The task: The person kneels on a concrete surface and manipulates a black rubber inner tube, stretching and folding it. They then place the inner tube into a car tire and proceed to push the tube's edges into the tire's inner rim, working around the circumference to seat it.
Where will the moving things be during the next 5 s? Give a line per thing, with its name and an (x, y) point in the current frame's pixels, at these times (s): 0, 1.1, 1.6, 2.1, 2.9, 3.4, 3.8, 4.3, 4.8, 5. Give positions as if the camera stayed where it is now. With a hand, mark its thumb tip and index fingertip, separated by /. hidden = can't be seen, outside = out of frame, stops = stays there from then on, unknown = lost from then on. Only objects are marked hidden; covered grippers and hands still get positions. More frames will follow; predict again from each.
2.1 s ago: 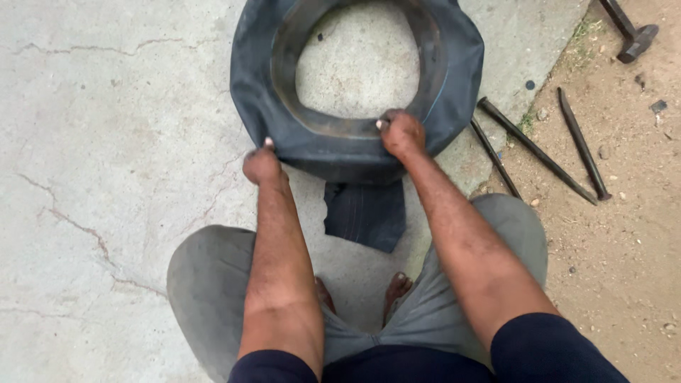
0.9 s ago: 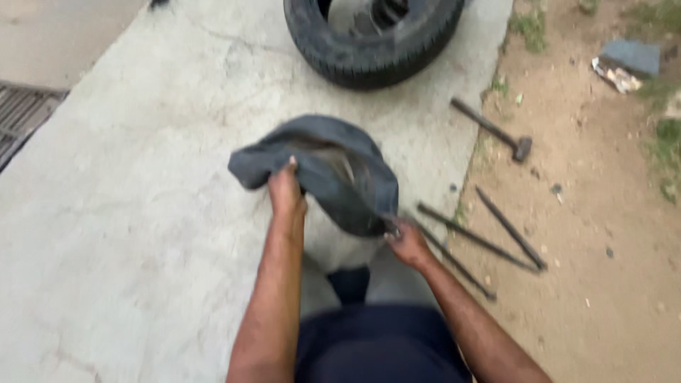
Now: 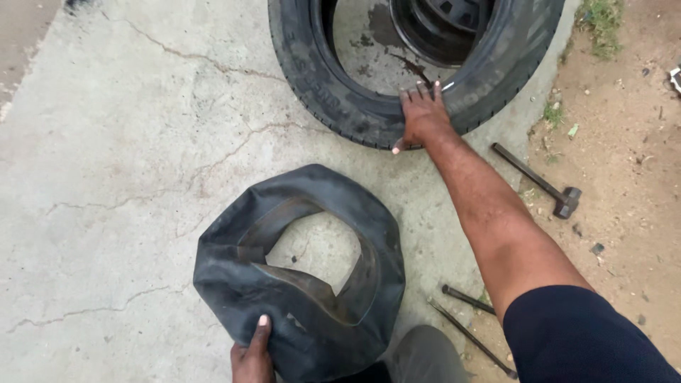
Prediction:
black rubber inner tube: (301, 271) outside (420, 205) (390, 201) (362, 208) (349, 212) (352, 210) (369, 209) (357, 215) (354, 209)
black car tire: (415, 37) (400, 172) (358, 189) stops
left hand: (263, 315)/(268, 309) outside unknown
right hand: (396, 150)/(403, 84) (363, 321)/(364, 247) (447, 306)/(428, 277) (484, 256)/(485, 254) (449, 280)/(444, 276) (425, 230)/(442, 204) (430, 240)/(448, 216) stops

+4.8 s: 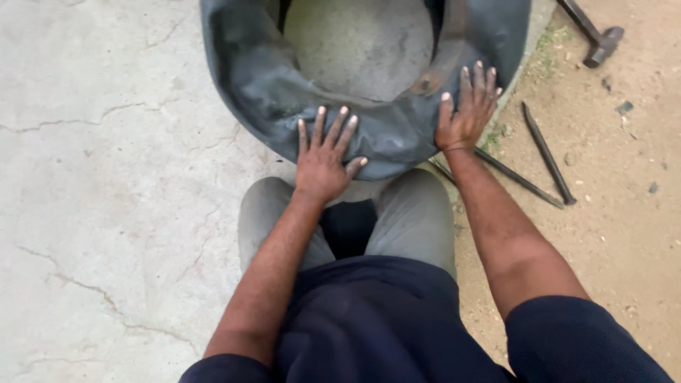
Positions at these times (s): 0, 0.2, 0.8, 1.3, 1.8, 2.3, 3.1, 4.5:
black rubber inner tube: (364, 59) (361, 50) (371, 27) (364, 34) (358, 40) (359, 41) (363, 41) (369, 41)
left hand: (366, 162)/(354, 117) (367, 166)/(350, 118) (302, 62)/(241, 8) (298, 66)/(240, 19) outside (302, 16)/outside (296, 27)/outside (293, 23)/(262, 5)
right hand: (446, 96)/(466, 68) (445, 97)/(464, 69) (446, 101)/(465, 74) (445, 106)/(464, 78) (442, 109)/(462, 81) (444, 105)/(463, 81) outside outside

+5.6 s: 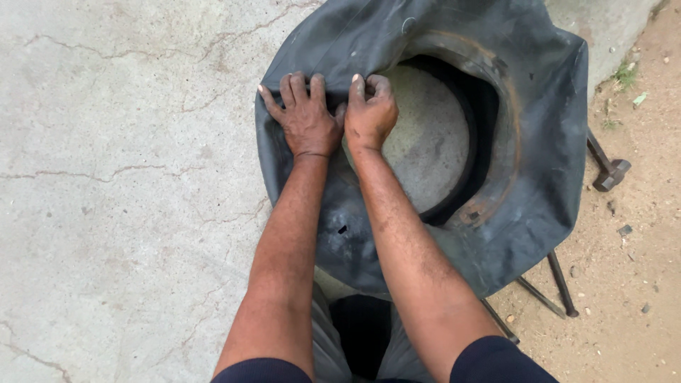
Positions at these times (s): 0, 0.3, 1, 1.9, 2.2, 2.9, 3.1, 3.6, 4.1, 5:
black rubber inner tube: (422, 141) (410, 147) (580, 240) (432, 211) (445, 227) (445, 244) (449, 247) (449, 244) (449, 251) (450, 252)
left hand: (343, 106)/(318, 80) (332, 118)/(310, 98) (444, 300)/(414, 256) (355, 286)/(348, 267) (374, 310)/(372, 291) (384, 331)/(391, 299) (386, 334)/(392, 301) (386, 327)/(388, 296) (389, 334)/(394, 302) (383, 317)/(384, 293)
right hand: (356, 75)/(367, 79) (349, 98)/(361, 98) (652, 84)/(659, 30) (397, 295)/(393, 268) (383, 289)/(378, 273) (386, 288)/(390, 284) (387, 292)/(392, 287) (390, 290)/(396, 286) (395, 292)/(397, 287) (404, 336)/(416, 310)

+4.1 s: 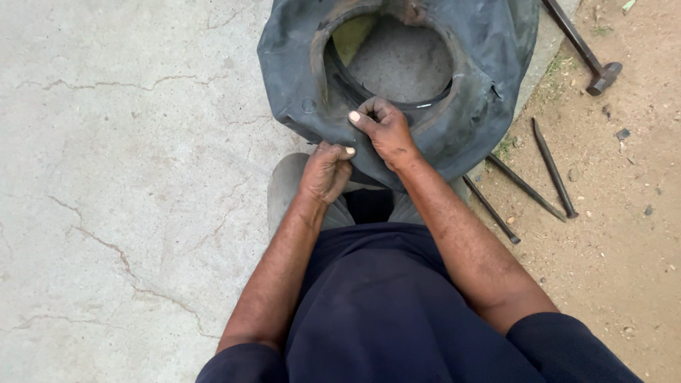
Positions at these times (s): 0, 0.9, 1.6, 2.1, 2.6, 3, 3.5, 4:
black rubber inner tube: (392, 72) (393, 75) (389, 78) (391, 75) (393, 71) (393, 72) (321, 92) (145, 153)
left hand: (350, 152)/(354, 128) (348, 147)/(352, 134) (354, 142)/(352, 133) (355, 136)/(354, 136) (353, 139)/(351, 140) (356, 134)/(350, 133) (231, 134)/(220, 103) (53, 210)/(53, 204)
right hand: (352, 115)/(356, 116) (361, 153)/(369, 127) (363, 142)/(368, 134) (363, 148)/(365, 138) (363, 151)/(365, 140) (491, 107)/(524, 97) (436, 105)/(432, 91) (269, 123)/(266, 101)

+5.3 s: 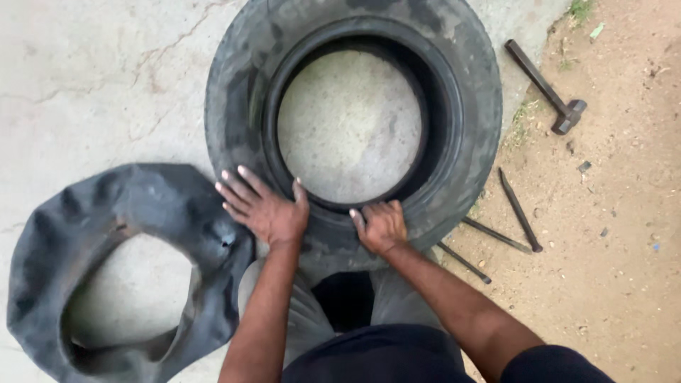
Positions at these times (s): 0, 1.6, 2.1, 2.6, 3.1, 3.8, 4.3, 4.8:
black car tire: (353, 122) (421, 114) (378, 110) (369, 119) (365, 112) (384, 122) (376, 122) (368, 124)
right hand: (351, 215)/(364, 219) (425, 219)/(440, 199) (439, 193)/(451, 169) (443, 183)/(456, 157) (445, 178)/(457, 156) (451, 165)/(463, 137) (438, 178)/(467, 141) unknown

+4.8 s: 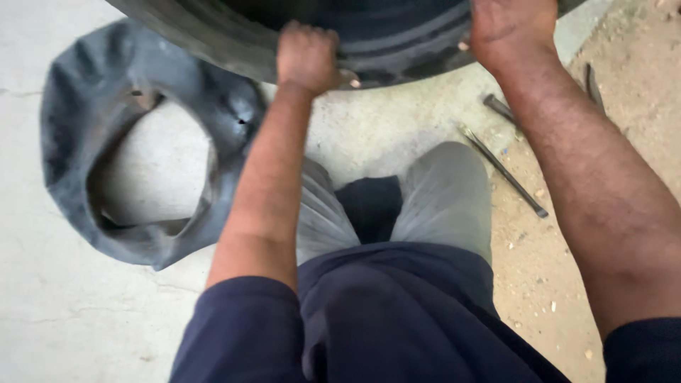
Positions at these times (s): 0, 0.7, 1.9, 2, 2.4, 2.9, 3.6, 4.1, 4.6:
black car tire: (362, 13) outside (348, 6) (347, 12) (354, 20) (323, 21) (314, 13) outside outside
left hand: (352, 82)/(330, 49) (251, 58)/(239, 45) (282, 102)/(264, 57) (284, 99)/(266, 54) (293, 72)/(278, 36) (276, 88)/(242, 44) (307, 107)/(273, 74) (259, 96)/(246, 74) (312, 94)/(306, 86)

